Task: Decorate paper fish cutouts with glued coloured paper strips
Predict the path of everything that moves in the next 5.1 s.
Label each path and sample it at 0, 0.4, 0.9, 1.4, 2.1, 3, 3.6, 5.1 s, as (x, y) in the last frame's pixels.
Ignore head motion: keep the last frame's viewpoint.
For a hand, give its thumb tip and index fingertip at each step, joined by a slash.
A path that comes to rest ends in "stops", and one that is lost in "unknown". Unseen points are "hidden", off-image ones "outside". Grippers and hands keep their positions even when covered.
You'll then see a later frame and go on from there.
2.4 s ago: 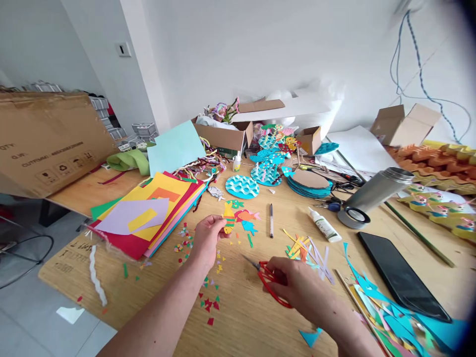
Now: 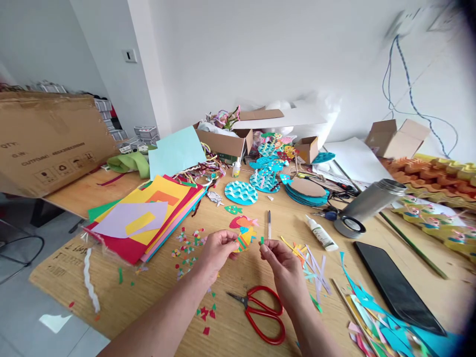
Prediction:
yellow striped paper fish: (245, 240) (246, 243) (246, 244) (247, 247) (247, 251) stops
green paper strip: (263, 242) (255, 247) (252, 248) (249, 247) stops
left hand: (243, 243)/(243, 241) (247, 243)/(243, 244) (250, 244)/(243, 243) (252, 247)/(252, 247) (252, 248)/(252, 252) (251, 248)/(250, 257) (253, 248)/(251, 254) (249, 246)/(248, 250)
right hand: (261, 245)/(260, 249) (255, 250)/(254, 251) (254, 250)/(254, 254) (253, 251)/(258, 251) (253, 255)/(260, 250) (252, 253)/(258, 250) (251, 253)/(257, 251) (253, 247)/(252, 255)

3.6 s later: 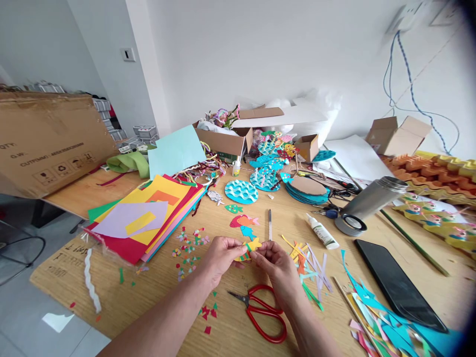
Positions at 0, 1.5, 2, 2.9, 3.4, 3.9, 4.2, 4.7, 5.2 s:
right hand: (252, 251)/(258, 250) (254, 246)/(253, 254) (247, 252)/(247, 261) (248, 251)/(247, 261) (249, 251)/(248, 260) (247, 251)/(246, 260) (252, 247)/(249, 263) stops

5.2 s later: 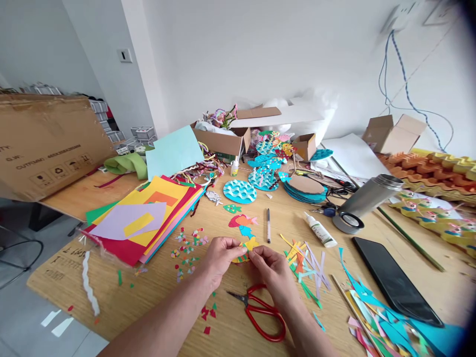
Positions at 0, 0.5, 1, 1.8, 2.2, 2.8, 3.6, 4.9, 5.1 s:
yellow striped paper fish: (245, 251) (243, 250) (244, 252) (236, 243) (235, 236) (213, 226) (243, 243) (254, 258) (254, 257)
green paper strip: (246, 250) (246, 250) (245, 250) hidden hidden hidden (246, 243) (257, 259) (257, 258)
left hand: (250, 249)/(248, 253) (248, 246)/(248, 250) (251, 253)/(247, 256) (245, 242)/(241, 242) (241, 237)/(234, 237) (218, 218)/(214, 221) (247, 245)/(245, 246) (257, 253)/(257, 258) (257, 252)/(256, 256)
right hand: (247, 250)/(248, 262) (251, 247)/(248, 259) (247, 252)/(250, 261) (373, 249)/(350, 251) (347, 232)/(335, 236) (302, 258)/(303, 263) (314, 265)/(314, 259) (259, 262)/(257, 263) (262, 256)/(261, 269)

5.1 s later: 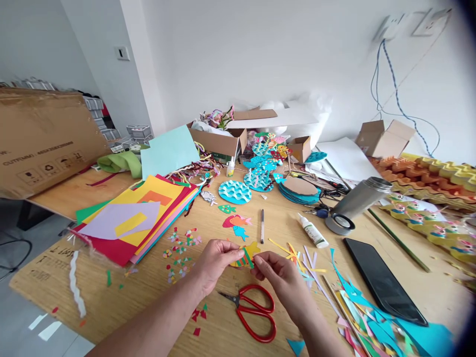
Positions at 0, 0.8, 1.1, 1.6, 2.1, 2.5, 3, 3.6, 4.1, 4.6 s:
orange paper strip: hidden hidden hidden (260, 258) (248, 256) stops
right hand: (253, 256)/(253, 269) (254, 258)/(254, 267) (252, 262)/(251, 267) (258, 255)/(258, 262) (247, 259)/(248, 269) stops

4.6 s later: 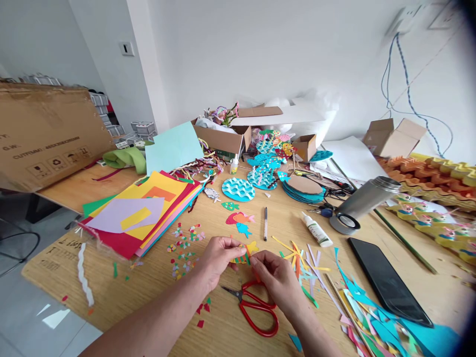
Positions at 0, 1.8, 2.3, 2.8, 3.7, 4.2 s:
green paper strip: (247, 258) hidden hidden hidden (256, 264) (254, 258)
orange paper strip: (250, 256) hidden hidden hidden (265, 273) (263, 267)
short green paper strip: hidden hidden hidden (200, 222) (266, 255) (265, 256)
left hand: (252, 249)/(249, 253) (233, 340)/(255, 341) unknown
right hand: (250, 257)/(250, 268) (216, 237)/(210, 242) (194, 233)/(195, 240) (204, 218)/(205, 225) (274, 255)/(271, 261) (275, 259)/(266, 252)

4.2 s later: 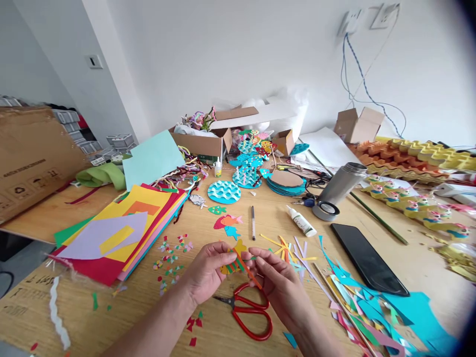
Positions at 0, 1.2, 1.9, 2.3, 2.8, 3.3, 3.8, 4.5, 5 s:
green paper strip: (239, 263) (237, 265) (243, 271) (237, 265) (239, 267) stops
left hand: (238, 255)/(238, 254) (243, 255)/(239, 261) (246, 262)/(245, 263) (242, 255)/(239, 258) (244, 257)/(241, 260) stops
right hand: (260, 259)/(251, 253) (256, 260)/(256, 251) (248, 267)/(250, 275) (255, 260)/(257, 269) (254, 260)/(252, 265) (250, 264)/(251, 264) (248, 267)/(248, 264) (249, 262)/(249, 269) (253, 260)/(255, 264)

